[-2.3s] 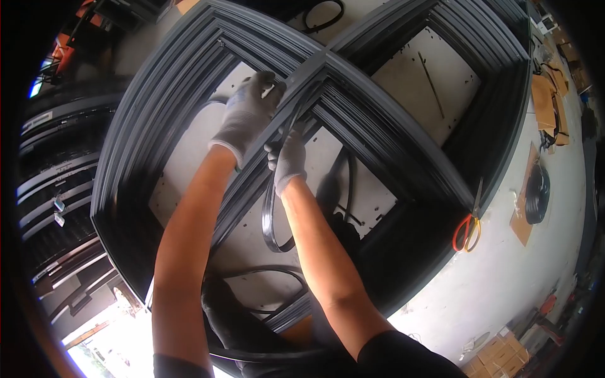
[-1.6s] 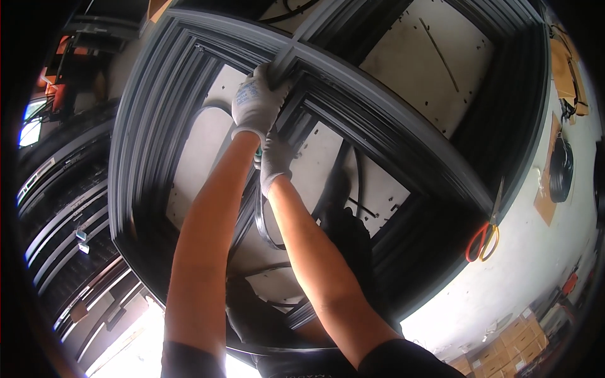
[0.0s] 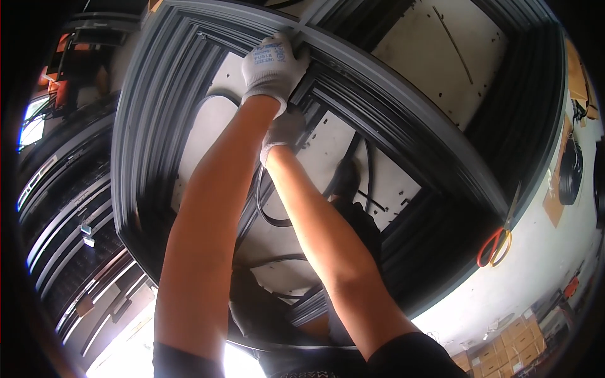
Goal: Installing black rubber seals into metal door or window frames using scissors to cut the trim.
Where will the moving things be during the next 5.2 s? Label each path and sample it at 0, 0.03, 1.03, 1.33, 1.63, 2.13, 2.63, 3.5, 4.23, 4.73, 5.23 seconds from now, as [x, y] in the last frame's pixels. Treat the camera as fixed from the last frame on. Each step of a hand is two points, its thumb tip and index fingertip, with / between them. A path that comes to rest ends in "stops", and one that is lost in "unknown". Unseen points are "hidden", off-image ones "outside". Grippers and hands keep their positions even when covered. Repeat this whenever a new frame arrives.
black rubber seal strip: [261, 208] [261, 208] [263, 210] [263, 211] [262, 211] [298, 204] [346, 154] [336, 166] [339, 166] [319, 185] [298, 200]
left hand: [306, 49]/[279, 41] [307, 50]/[279, 40] [307, 57]/[279, 48] [310, 57]/[284, 43] [298, 74]/[272, 63] [302, 69]/[278, 64] [305, 68]/[282, 61] [305, 67]/[279, 60] stops
right hand: [276, 105]/[273, 106] [277, 103]/[273, 105] [272, 97]/[271, 98] [280, 94]/[278, 98] [287, 92]/[279, 98] [290, 98]/[298, 105] [341, 79]/[344, 81] [334, 46]/[324, 47] [339, 94]/[340, 91] [322, 99]/[319, 96] [275, 128]/[287, 118]

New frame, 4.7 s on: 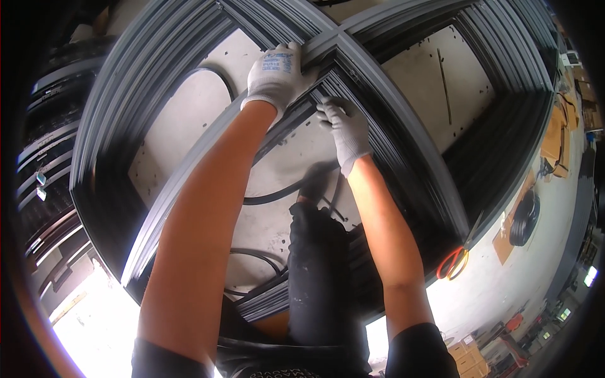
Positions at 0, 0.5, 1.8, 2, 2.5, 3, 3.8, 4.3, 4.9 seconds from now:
black rubber seal strip: [298, 185] [274, 195] [281, 184] [281, 184] [281, 185] [282, 182] [288, 181] [284, 181] [260, 190]
left hand: [316, 72]/[291, 54] [316, 70]/[292, 54] [328, 59]/[300, 56] [329, 61]/[298, 54] [328, 58]/[297, 52] [330, 59]/[297, 52] [328, 58]/[298, 52] [326, 59]/[299, 51] [326, 60]/[307, 35]
right hand: [323, 104]/[320, 101] [270, 119]/[281, 113] [319, 72]/[321, 65] [318, 74]/[326, 60] [313, 78]/[325, 62] [320, 80]/[334, 56] [333, 86]/[339, 62] [315, 96]/[321, 89] [242, 138]/[252, 146]

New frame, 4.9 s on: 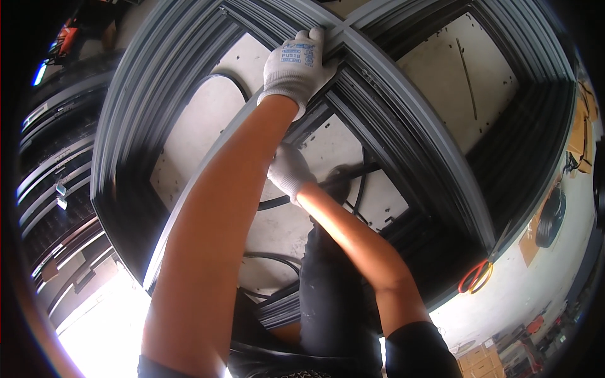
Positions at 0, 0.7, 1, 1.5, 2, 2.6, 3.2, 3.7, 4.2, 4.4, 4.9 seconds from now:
black rubber seal strip: [274, 202] [277, 201] [266, 210] [227, 183] [210, 194] [232, 206] [217, 197] [216, 195] [219, 196] [224, 193] [216, 192]
left hand: [335, 60]/[312, 35] [345, 56]/[317, 37] [277, 82]/[261, 66] [253, 207]/[232, 197] [219, 205]/[213, 197] [224, 226]/[214, 215] [222, 205]/[220, 212] stops
right hand: [254, 149]/[265, 156] [264, 144]/[264, 150] [243, 164]/[244, 170] [233, 156]/[230, 165] [229, 149]/[229, 165] [316, 90]/[286, 59] [312, 85]/[289, 59] [306, 90]/[292, 62] [303, 94]/[296, 64] [299, 96]/[290, 65] [279, 120]/[266, 87]

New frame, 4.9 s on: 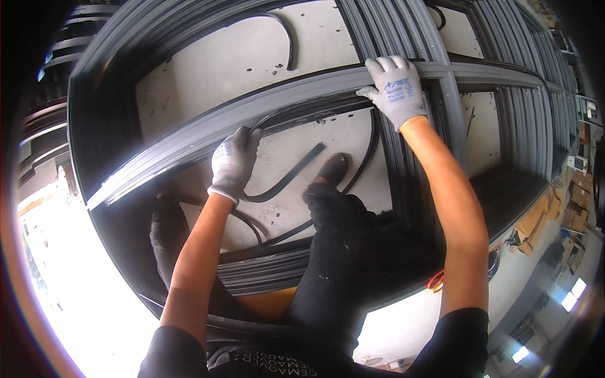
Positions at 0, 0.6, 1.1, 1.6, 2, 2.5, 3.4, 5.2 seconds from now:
black rubber seal strip: [260, 122] [262, 121] [261, 123] [258, 123] [261, 123] [258, 122] [257, 122] [165, 168]
left hand: [257, 133]/[250, 142] [260, 131]/[254, 138] [257, 130]/[248, 139] [254, 135]/[246, 143] [257, 132]/[248, 140] [256, 132]/[246, 140] [254, 131]/[244, 140] [166, 178]/[163, 177]
right hand: [360, 93]/[368, 63] [320, 103]/[327, 70] [293, 102]/[292, 77] [396, 90]/[405, 59] [413, 85]/[421, 56] [393, 84]/[409, 64] [367, 90]/[381, 59] [287, 110]/[286, 78]

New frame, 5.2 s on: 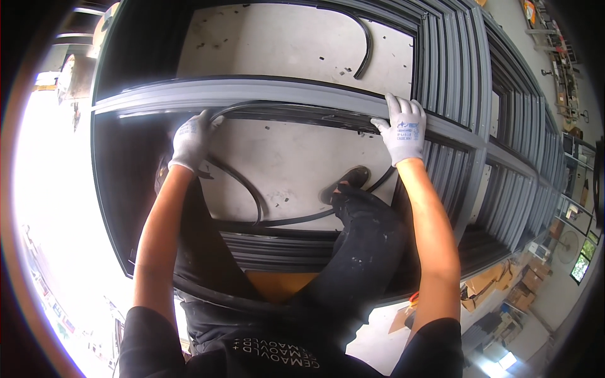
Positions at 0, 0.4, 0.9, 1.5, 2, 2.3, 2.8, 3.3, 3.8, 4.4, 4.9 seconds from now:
left hand: [220, 118]/[211, 115] [222, 118]/[210, 117] [224, 117]/[212, 117] [231, 113]/[216, 120] [231, 112]/[216, 121] [227, 113]/[214, 118] [222, 115]/[211, 117] [218, 117]/[209, 120] [218, 115]/[206, 121] [225, 113]/[211, 120] [229, 113]/[215, 119]
right hand: [377, 119]/[391, 96] [350, 115]/[367, 92] [334, 109]/[352, 87] [295, 106]/[316, 77] [257, 105]/[269, 79] [273, 109]/[293, 76] [389, 127]/[413, 104] [370, 117]/[401, 95] [393, 122]/[409, 100] [305, 111]/[330, 78] [287, 106]/[308, 77]

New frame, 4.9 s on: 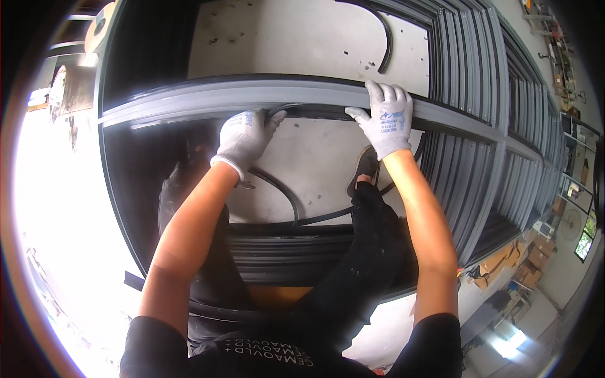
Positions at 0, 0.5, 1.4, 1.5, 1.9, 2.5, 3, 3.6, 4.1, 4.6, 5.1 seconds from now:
black rubber seal strip: [282, 108] [229, 116] [168, 110] [169, 108] [169, 108] [165, 107] [159, 110] [158, 109] [148, 114] [151, 114] [197, 112]
left hand: [281, 116]/[261, 122] [193, 127]/[190, 117] [142, 124]/[151, 130] [141, 117]/[152, 123] [140, 114]/[150, 119] [139, 113]/[149, 116] [132, 117]/[143, 111] [137, 119]/[147, 113] [138, 125]/[149, 115] [141, 124]/[154, 118] [139, 124]/[113, 100]
right hand: [343, 108]/[366, 80] [324, 105]/[338, 70] [178, 118]/[187, 115] [178, 117]/[187, 113] [180, 117]/[186, 112] [184, 117]/[186, 111] [164, 110]/[158, 82] [153, 112]/[150, 90] [133, 114]/[132, 98] [132, 115]/[130, 98] [218, 126]/[224, 134]

